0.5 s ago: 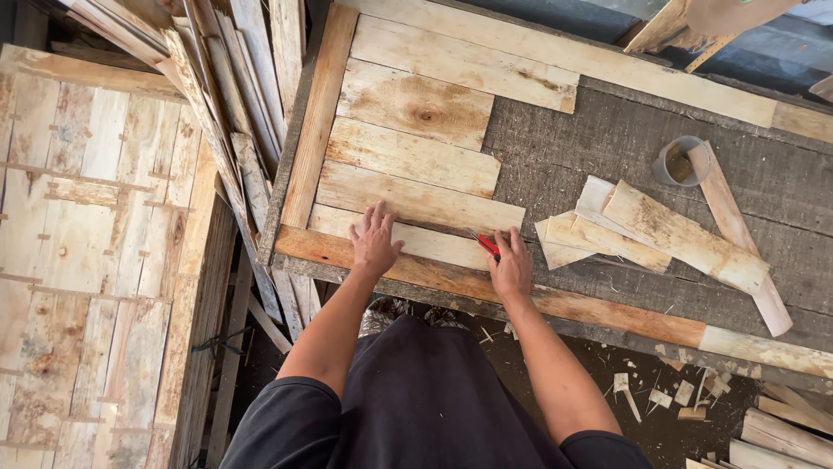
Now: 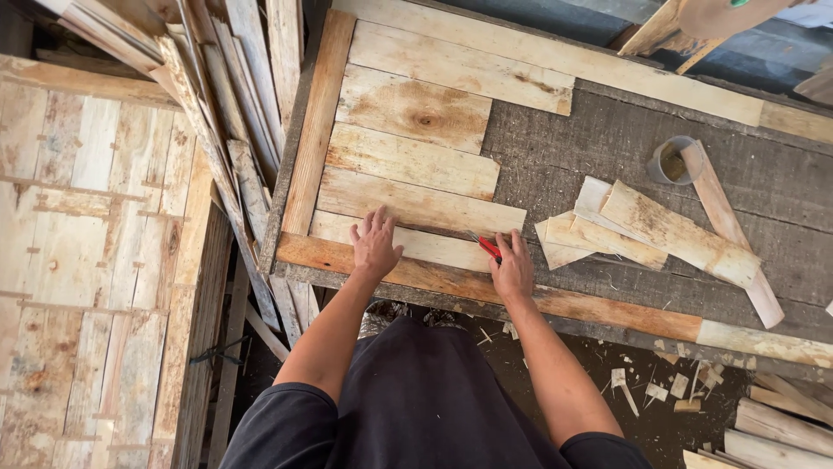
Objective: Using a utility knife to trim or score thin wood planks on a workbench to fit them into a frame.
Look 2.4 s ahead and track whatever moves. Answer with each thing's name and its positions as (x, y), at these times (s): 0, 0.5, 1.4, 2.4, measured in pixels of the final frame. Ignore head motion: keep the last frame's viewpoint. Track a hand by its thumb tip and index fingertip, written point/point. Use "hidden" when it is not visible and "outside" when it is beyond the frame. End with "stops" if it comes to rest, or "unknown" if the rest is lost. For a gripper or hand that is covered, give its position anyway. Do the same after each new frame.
red utility knife: (487, 245) (516, 267) (681, 215) (532, 208)
small gray plastic cup: (673, 162) (673, 162) (673, 162) (520, 186)
left hand: (400, 250)/(394, 219) (437, 242)/(424, 227) (573, 262)/(568, 252) (486, 235)/(480, 231)
right hand: (490, 260)/(500, 234) (514, 277)/(527, 258) (670, 220)/(680, 208) (526, 214)/(532, 208)

